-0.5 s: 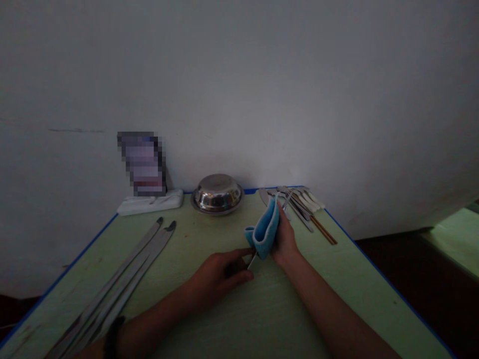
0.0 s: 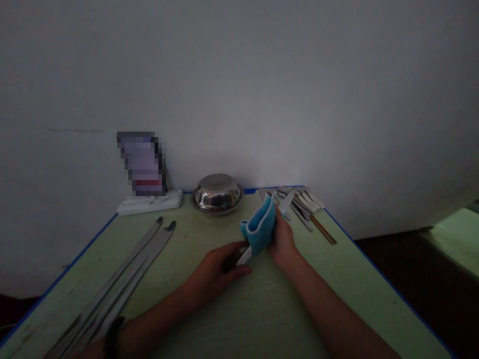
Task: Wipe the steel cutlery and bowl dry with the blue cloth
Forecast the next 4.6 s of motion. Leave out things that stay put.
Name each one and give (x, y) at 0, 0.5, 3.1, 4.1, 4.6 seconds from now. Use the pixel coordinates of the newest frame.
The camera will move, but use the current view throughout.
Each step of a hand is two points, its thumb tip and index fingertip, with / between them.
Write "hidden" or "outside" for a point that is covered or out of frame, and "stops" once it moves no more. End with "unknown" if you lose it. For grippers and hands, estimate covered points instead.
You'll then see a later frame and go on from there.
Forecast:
blue cloth: (259, 227) (291, 214) (275, 254) (267, 284) (265, 279)
steel table knife: (260, 235) (268, 247) (259, 208) (243, 245) (221, 227)
left hand: (249, 268)/(251, 245) (249, 277)/(260, 267) (225, 238)/(230, 241) (219, 220)/(226, 222) (176, 188)/(187, 191)
right hand: (275, 205)/(266, 212) (305, 198)/(295, 202) (255, 220)/(255, 235) (244, 248)/(259, 263) (240, 247)/(257, 260)

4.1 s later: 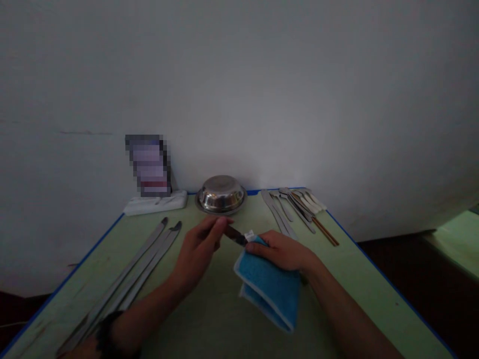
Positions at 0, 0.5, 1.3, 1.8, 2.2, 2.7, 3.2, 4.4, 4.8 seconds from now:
blue cloth: (269, 284) (268, 280) (262, 290) stops
steel table knife: (249, 244) (228, 227) (219, 219) (281, 198) (283, 210) (279, 210) (281, 211) (279, 216) (279, 216)
left hand: (225, 220)/(231, 222) (185, 189)/(195, 192) (172, 171)/(183, 175) (271, 206)/(270, 198) (278, 218)/(273, 203) (276, 219)/(276, 205) (277, 218)/(279, 206) (161, 249)/(158, 238) unknown
right hand: (249, 247)/(264, 262) (246, 246)/(262, 259) (238, 243)/(234, 243) (283, 202)/(282, 212) (290, 211)/(287, 205) (284, 211)/(281, 211) (284, 211)/(279, 209) (207, 268)/(202, 259) (190, 249)/(188, 250)

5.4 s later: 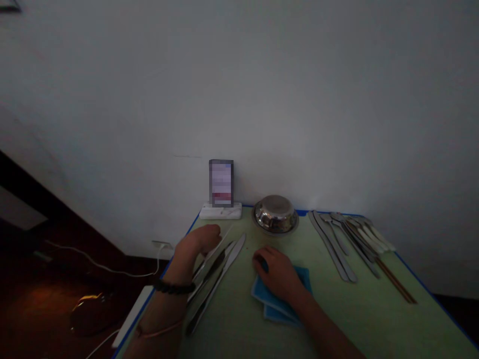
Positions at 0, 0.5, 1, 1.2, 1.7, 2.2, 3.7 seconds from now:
blue cloth: (280, 297) (285, 305) (299, 285) (347, 236) (316, 209) (324, 217) (335, 206)
steel table knife: (207, 261) (239, 245) (266, 237) (274, 226) (279, 217) (284, 216) hidden
left hand: (224, 242)/(222, 238) (260, 223)/(255, 229) (298, 207)/(294, 221) (302, 205)/(304, 214) (301, 199)/(304, 208) (327, 216)/(315, 197) unknown
right hand: (257, 260)/(254, 261) (268, 275)/(267, 258) (311, 291)/(303, 277) (347, 224)/(339, 212) (326, 213)/(307, 194) (330, 218)/(321, 230) (352, 195)/(350, 213)

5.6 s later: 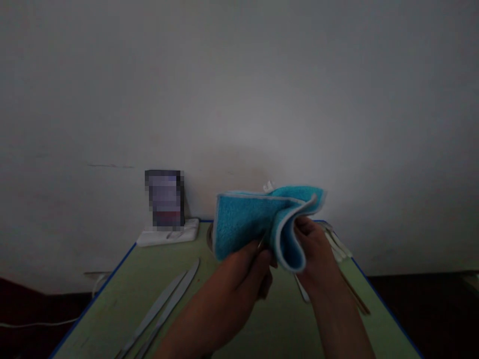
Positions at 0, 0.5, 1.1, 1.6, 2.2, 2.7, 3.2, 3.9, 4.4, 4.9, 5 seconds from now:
blue cloth: (268, 221) (348, 213) (284, 224) (361, 235) (279, 213) (322, 215) (294, 216) (311, 222) (333, 205) (310, 199) (310, 200)
steel table knife: (262, 242) (285, 255) (275, 247) (290, 258) (272, 242) (284, 243) (277, 242) (264, 246) (269, 238) (254, 232) (253, 232)
left hand: (271, 254)/(273, 277) (271, 264)/(270, 284) (262, 261)/(265, 267) (272, 274)/(268, 293) (263, 258)/(262, 269) (263, 259)/(269, 247) (258, 262)/(260, 266) (252, 267)/(245, 265) (247, 261)/(246, 252) (234, 257)/(234, 243) (230, 254)/(232, 241)
right hand: (284, 221)/(279, 218) (373, 207)/(366, 191) (300, 220)/(286, 238) (356, 215)/(349, 213) (302, 211)/(286, 209) (331, 207)/(324, 201) (303, 210)/(291, 206) (308, 210)/(311, 213) (352, 204)/(344, 187) (338, 199)/(329, 186) (337, 198)/(324, 187)

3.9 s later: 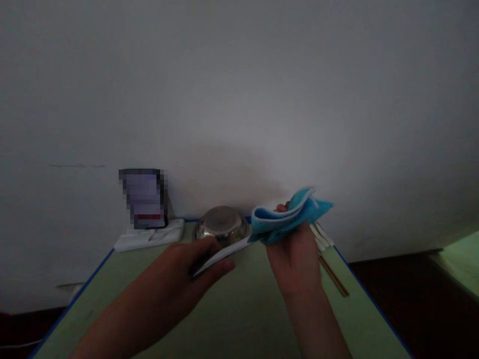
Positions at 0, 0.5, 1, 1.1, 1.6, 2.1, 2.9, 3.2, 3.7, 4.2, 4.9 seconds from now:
blue cloth: (290, 216) (312, 199) (290, 194) (289, 194) (253, 206) (302, 208) (272, 210) (261, 211) (315, 223) (295, 224) (295, 226)
steel table knife: (245, 242) (250, 235) (236, 230) (235, 229) (250, 225) (264, 244) (260, 233) (258, 230) (283, 239) (274, 239) (277, 228)
left hand: (233, 265)/(227, 263) (227, 259)/(228, 249) (214, 256)/(216, 241) (210, 253)/(214, 240) (245, 252)/(246, 244) (248, 265)/(254, 298) (255, 265)/(243, 283) (250, 248)/(247, 265) (268, 256)/(262, 249) (262, 254)/(256, 267) (258, 244)/(252, 264)
right hand: (287, 205)/(289, 208) (329, 197)/(321, 182) (316, 193)/(306, 180) (314, 192)/(302, 181) (271, 206)/(260, 203) (297, 200)/(296, 200) unknown

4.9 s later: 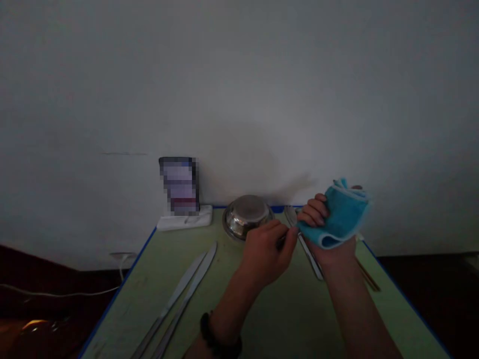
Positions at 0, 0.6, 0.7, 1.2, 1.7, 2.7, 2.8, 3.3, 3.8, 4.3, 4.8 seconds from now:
blue cloth: (338, 216) (315, 203) (328, 203) (410, 234) (356, 214) (335, 214) (324, 211) (325, 201) (323, 209) (342, 203) (325, 205)
steel table knife: (316, 217) (314, 225) (318, 229) (369, 258) (348, 243) (336, 238) (331, 234) (314, 220) (324, 223) (342, 224) (332, 229)
left hand: (297, 232)/(289, 250) (302, 248)/(295, 248) (310, 252)/(299, 250) (356, 267)/(339, 293) (334, 270)/(314, 277) (334, 263)/(323, 276) (329, 259)/(317, 275) (316, 233)/(296, 249) (318, 228)/(302, 256) (325, 231)/(307, 253) (324, 241)/(305, 260)
right hand: (340, 192)/(327, 202) (329, 195)/(319, 187) (342, 195)/(334, 188) (405, 215)/(411, 220) (372, 206)/(374, 196) (360, 213)/(330, 213) (347, 213)/(324, 208) (356, 208)/(334, 198) (353, 199)/(314, 197) (380, 202)/(364, 186) (351, 200)/(322, 193)

